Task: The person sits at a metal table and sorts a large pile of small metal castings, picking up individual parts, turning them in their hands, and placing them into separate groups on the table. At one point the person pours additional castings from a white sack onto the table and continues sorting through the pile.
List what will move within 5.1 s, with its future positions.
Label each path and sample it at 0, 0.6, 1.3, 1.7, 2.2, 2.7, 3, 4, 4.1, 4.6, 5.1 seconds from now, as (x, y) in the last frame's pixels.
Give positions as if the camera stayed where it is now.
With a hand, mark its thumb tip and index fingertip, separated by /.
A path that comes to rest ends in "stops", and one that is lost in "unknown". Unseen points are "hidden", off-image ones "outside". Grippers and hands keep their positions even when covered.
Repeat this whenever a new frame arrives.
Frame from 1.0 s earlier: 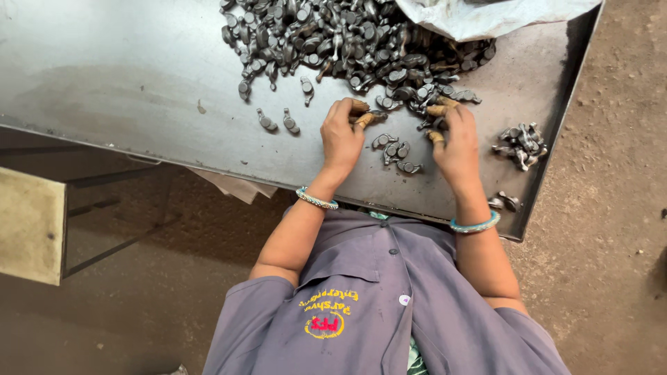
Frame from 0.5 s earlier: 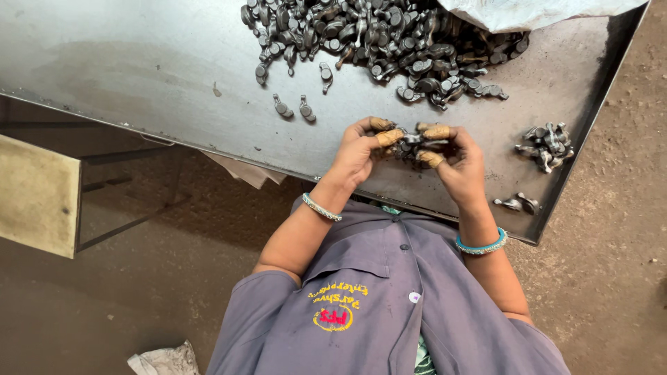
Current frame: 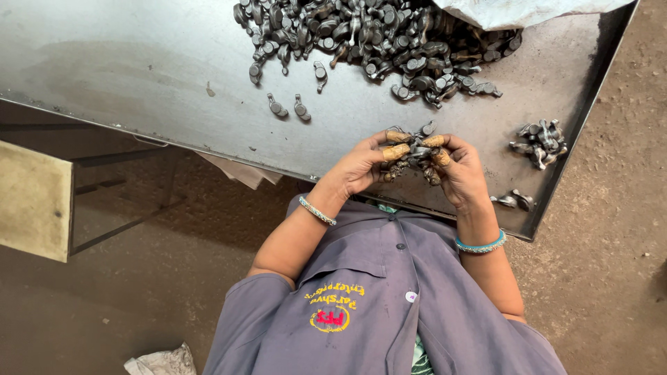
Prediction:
handful of metal castings: (421, 152) (462, 129) (455, 153) (447, 173) (426, 155) (421, 164) (475, 116) (455, 156) (456, 157) (451, 154) (433, 161)
left hand: (398, 149)/(406, 139) (398, 163)/(381, 126) (394, 146)/(388, 116) (390, 150)/(389, 119) (396, 152)/(394, 123) (402, 152)/(401, 131) (381, 143)/(378, 121) (387, 143)/(390, 121) (388, 143)/(391, 122) (393, 143)/(392, 120) (425, 165)/(426, 142)
right hand: (436, 151)/(430, 144) (433, 140)/(450, 112) (471, 152)/(460, 137) (445, 168)/(442, 150) (424, 155)/(424, 138) (423, 163)/(425, 156) (461, 130)/(474, 116) (470, 152)/(457, 142) (469, 151)/(455, 140) (469, 151)/(456, 138) (447, 165)/(443, 150)

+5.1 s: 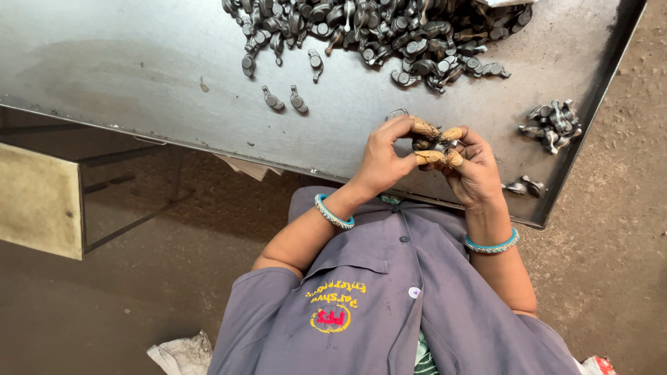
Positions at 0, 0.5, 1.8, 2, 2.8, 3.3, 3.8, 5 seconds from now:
handful of metal castings: (438, 149) (438, 153) (432, 119) (436, 124) (431, 139) (429, 140) (436, 142) (426, 151)
small metal casting: (272, 100) (272, 100) (373, 117) (400, 120) (398, 115) stops
small metal casting: (298, 101) (298, 101) (382, 106) (408, 113) (407, 107) stops
small metal casting: (426, 151) (426, 151) (426, 151) (426, 151) (407, 140) (407, 143) (408, 148) (409, 161)
left hand: (430, 153)/(430, 129) (426, 139)/(430, 130) (388, 134)/(379, 95) (413, 148)/(405, 107) (417, 149)/(410, 133) (416, 149)/(408, 134) (420, 151)/(412, 140) (409, 139)/(412, 137)
right hand: (453, 152)/(448, 136) (452, 151)/(452, 136) (442, 125)/(454, 109) (451, 133)/(461, 114) (443, 145)/(446, 124) (433, 146)/(441, 125) (456, 127)/(458, 118) (446, 143)/(442, 132)

